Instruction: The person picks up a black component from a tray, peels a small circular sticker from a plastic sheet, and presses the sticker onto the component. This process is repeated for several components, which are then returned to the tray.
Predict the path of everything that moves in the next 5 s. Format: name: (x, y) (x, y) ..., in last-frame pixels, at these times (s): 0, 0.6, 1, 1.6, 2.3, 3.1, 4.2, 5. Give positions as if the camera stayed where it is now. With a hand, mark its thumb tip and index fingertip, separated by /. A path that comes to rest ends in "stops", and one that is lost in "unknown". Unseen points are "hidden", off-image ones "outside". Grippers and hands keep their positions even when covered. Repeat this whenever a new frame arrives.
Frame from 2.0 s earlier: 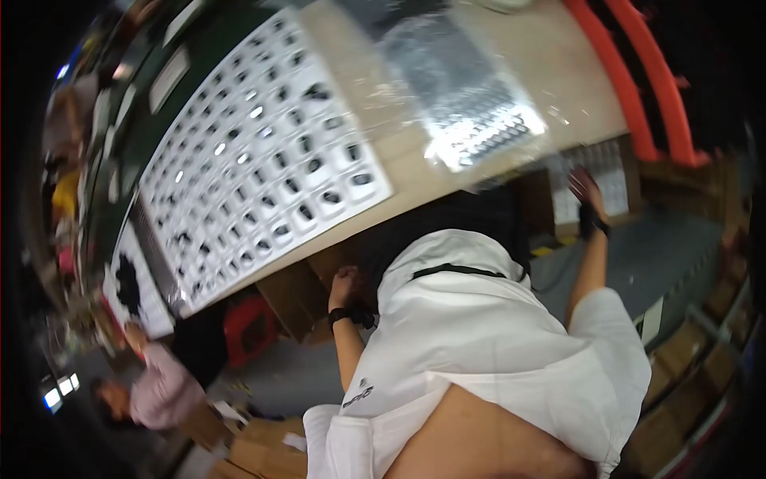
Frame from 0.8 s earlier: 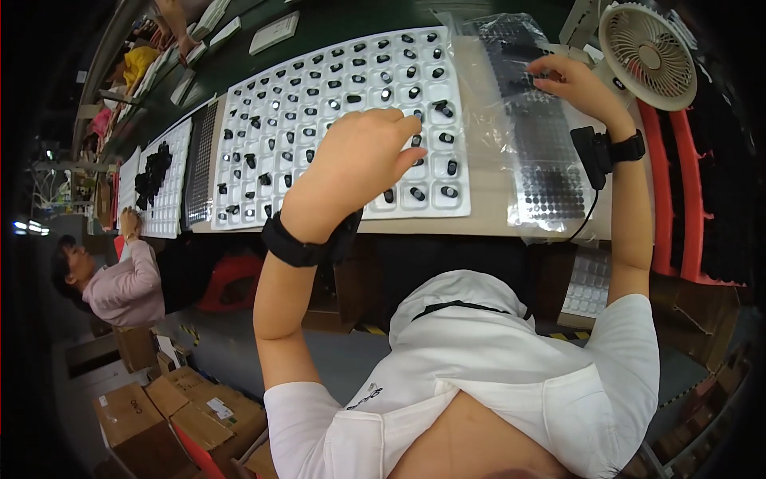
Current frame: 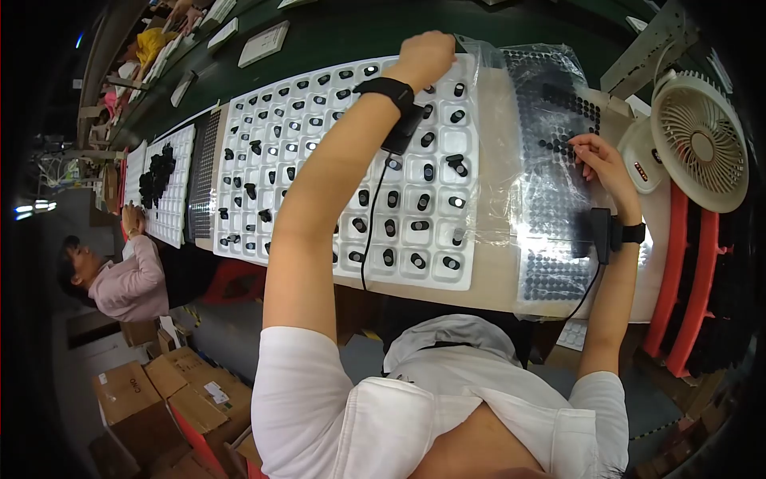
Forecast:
bunch of black oval components: hidden (414, 48) (382, 55) (362, 86) (362, 111) (353, 159) (383, 78) (345, 147)
left hand: (451, 61)/(446, 54) (415, 55)/(415, 48) (381, 65)/(380, 56) (354, 93)/(355, 84) (362, 120)/(357, 108) (357, 163)/(353, 150) (379, 76)/(369, 68) (335, 112)/(344, 108)
right hand: (581, 147)/(572, 145) (581, 147)/(571, 145) (582, 146)/(572, 144) (581, 145)/(570, 143) (581, 146)/(570, 142) (579, 146)/(569, 141) (575, 148)/(567, 146) (571, 169)/(569, 163)

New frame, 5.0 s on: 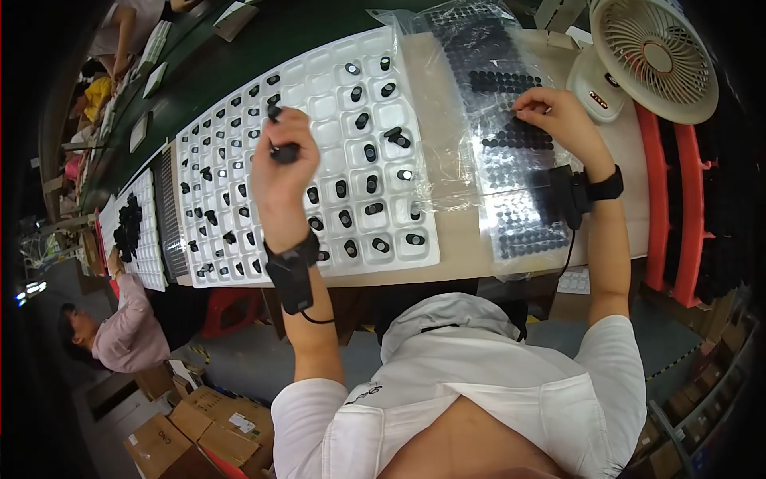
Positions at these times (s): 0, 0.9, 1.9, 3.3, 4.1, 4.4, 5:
bunch of black oval components: (284, 148) (379, 196) (401, 240) (417, 228) (334, 164) (289, 98) (294, 106)
black oval component: hidden (373, 157) (415, 208) (420, 180) (351, 130) (300, 91) (318, 94)
left hand: (267, 118)/(274, 111) (365, 150)/(387, 164) (401, 187)/(425, 214) (409, 169)/(440, 185) (353, 133)/(360, 139) (306, 95)/(294, 98) (319, 103)/(309, 93)
right hand: (523, 116)/(520, 111) (517, 125)/(521, 121) (478, 177)/(480, 174) (450, 177)/(424, 159) (505, 114)/(488, 102) (536, 128)/(532, 122) (524, 142)/(533, 138)

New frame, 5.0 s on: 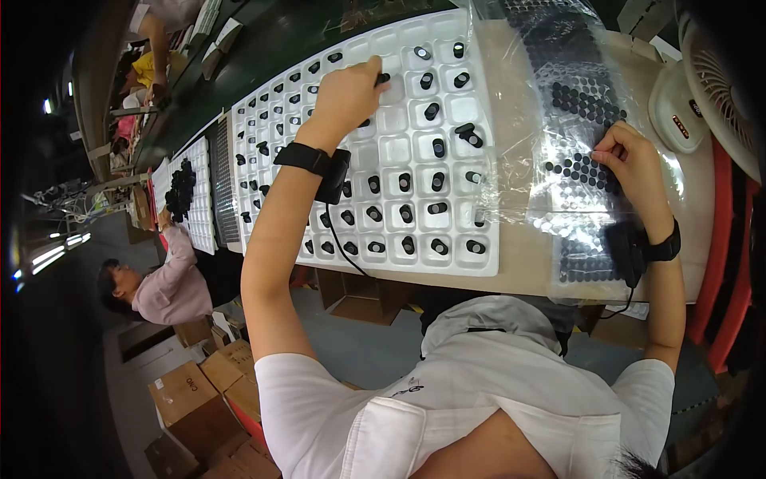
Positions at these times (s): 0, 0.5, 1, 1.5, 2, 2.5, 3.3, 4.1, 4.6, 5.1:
bunch of black oval components: (356, 87) (361, 95) (408, 221) (465, 255) (468, 256) (476, 245) (436, 220) (483, 252) (350, 115) (342, 88)
black oval component: (382, 78) (393, 96) stops
black oval component: hidden hidden (447, 179) (507, 225) (513, 221) (518, 204) (483, 187) (521, 206) (371, 85) (358, 80)
left hand: (384, 84)/(373, 74) (385, 97)/(387, 89) (425, 178)/(455, 170) (484, 215)/(516, 203) (491, 209)/(526, 192) (488, 182)/(523, 201) (461, 161)/(490, 179) (502, 190)/(533, 193) (363, 79)/(374, 80) (362, 77)/(362, 84)
right hand: (600, 157)/(610, 154) (602, 153)/(610, 152) (607, 175)/(609, 174) (537, 228)/(541, 226) (538, 226)/(539, 221) (611, 168)/(607, 101) (565, 205)/(536, 136) (530, 212)/(500, 157) (633, 151)/(625, 134) (617, 152)/(621, 149)

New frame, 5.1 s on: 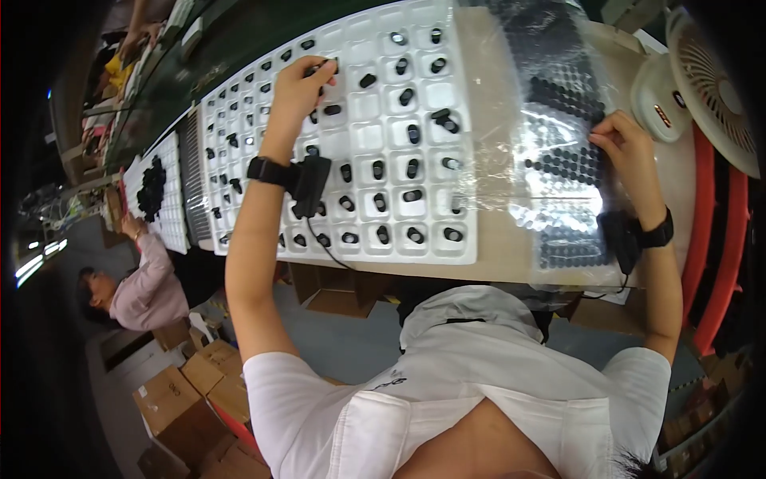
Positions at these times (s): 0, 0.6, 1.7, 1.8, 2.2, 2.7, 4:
bunch of black oval components: (314, 75) hidden (396, 211) (414, 230) (438, 241) (447, 241) (340, 142)
black oval component: (330, 67) (351, 70) hidden hidden hidden hidden hidden
black oval component: hidden hidden (431, 167) (447, 183) (471, 191) (476, 189) hidden
left hand: (334, 63)/(334, 71) (356, 73)/(347, 68) (404, 155)/(439, 154) (416, 164)/(458, 159) (434, 177)/(467, 173) (447, 181)/(475, 176) (336, 107)/(372, 107)
right hand: (598, 139)/(602, 135) (595, 136)/(601, 134) (538, 154)/(541, 153) (504, 185)/(506, 185) (501, 195)/(503, 189) (497, 182)/(497, 168) (593, 170)/(593, 161)

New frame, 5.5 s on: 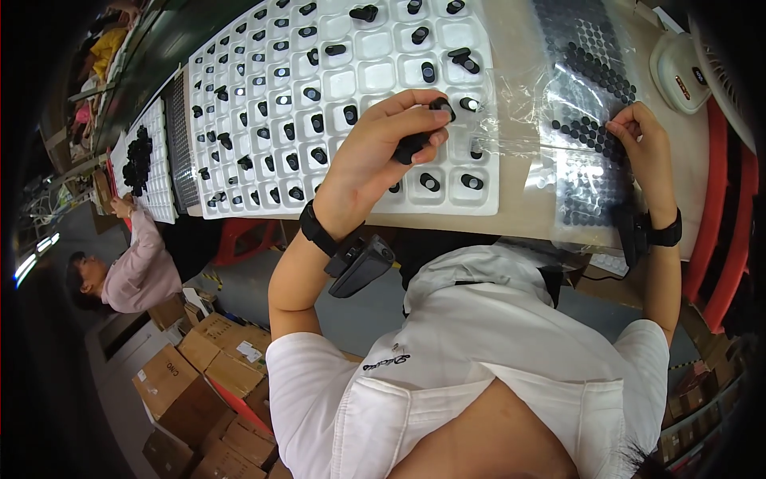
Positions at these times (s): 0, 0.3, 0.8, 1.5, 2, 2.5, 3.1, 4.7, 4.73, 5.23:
bunch of black oval components: (412, 144) (415, 149) (429, 134) (446, 146) (443, 140) (443, 127) hidden (405, 77) (402, 77) (420, 86)
black oval component: (442, 110) (457, 121) (467, 131) (504, 163) (502, 155) (501, 138) (327, 8) hidden hidden hidden
left hand: (438, 106)/(447, 105) (451, 124)/(462, 109) (459, 145)/(465, 124) (498, 184)/(498, 140) (500, 178)/(500, 136) (493, 154)/(493, 123) (345, 4)/(341, 3) (438, 56)/(446, 51) (438, 56)/(446, 50) (451, 79)/(461, 56)
right hand: (614, 124)/(622, 125) (605, 99)/(612, 102) (593, 85)/(598, 90) (530, 167)/(538, 154) (515, 164)/(519, 128) (605, 99)/(596, 22) (596, 107)/(595, 103) (600, 98)/(608, 99) (601, 97)/(608, 98) (548, 100)/(554, 96)

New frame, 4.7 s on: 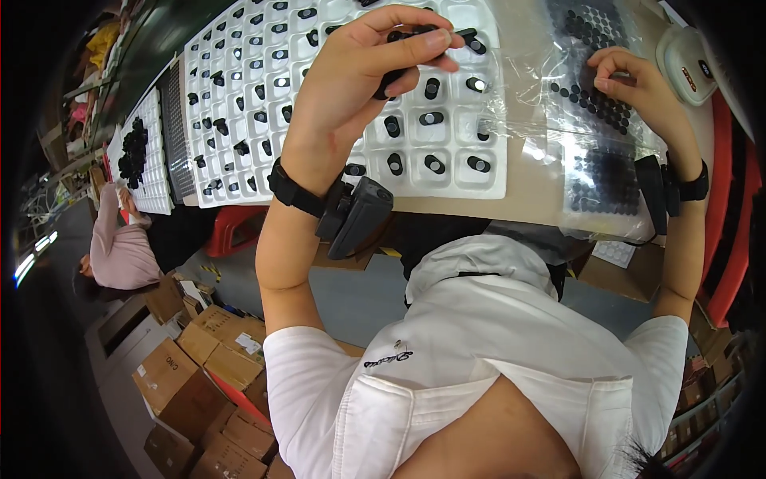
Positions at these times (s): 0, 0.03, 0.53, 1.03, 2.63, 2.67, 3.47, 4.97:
bunch of black oval components: (405, 54) (402, 55) (421, 63) (437, 55) (408, 57) (407, 57) (445, 97) (461, 105)
black oval component: hidden hidden hidden hidden (460, 40) (455, 41) (490, 90) (502, 88)
small round black sticker: hidden hidden (537, 83) (528, 72) (518, 76) (517, 76) (498, 91) hidden
left hand: (438, 33)/(446, 30) (439, 34)/(446, 29) (452, 56)/(461, 35) (476, 64)/(482, 51) (463, 74)/(463, 30) (463, 73)/(463, 29) (495, 112)/(498, 62) (499, 102)/(512, 61)
right hand: (601, 84)/(608, 85) (601, 83)/(609, 84) (549, 79)/(556, 75) (531, 73)/(545, 67) (530, 76)/(537, 75) (529, 76)/(536, 75) (505, 95)/(507, 85) (510, 88)/(496, 82)

